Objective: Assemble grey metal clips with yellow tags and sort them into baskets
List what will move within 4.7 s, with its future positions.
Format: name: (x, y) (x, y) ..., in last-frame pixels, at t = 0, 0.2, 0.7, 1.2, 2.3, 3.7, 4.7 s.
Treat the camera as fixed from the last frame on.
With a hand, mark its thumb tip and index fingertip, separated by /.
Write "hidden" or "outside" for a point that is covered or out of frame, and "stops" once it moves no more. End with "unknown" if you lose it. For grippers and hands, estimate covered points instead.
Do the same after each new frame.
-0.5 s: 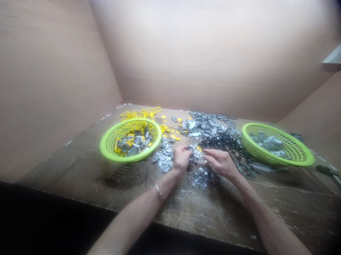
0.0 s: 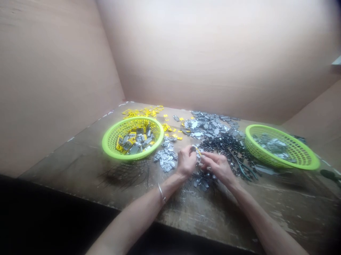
grey metal clip with yellow tag: (198, 152) (197, 152) (197, 152) (197, 152) (196, 147) (199, 168) (195, 175)
dark-handled pliers: (242, 169) (242, 169) (242, 169) (242, 169) hidden (228, 173) (210, 183)
left hand: (196, 154)/(199, 151) (196, 154)/(200, 151) (198, 154)/(200, 154) (198, 154)/(199, 155) (198, 150)/(197, 149) (199, 172)/(201, 158) (196, 180)/(199, 167)
right hand: (204, 156)/(200, 153) (203, 157)/(200, 153) (204, 157)/(199, 153) (202, 158)/(198, 157) (222, 154)/(224, 150) (241, 193)/(233, 187) (220, 203)/(218, 203)

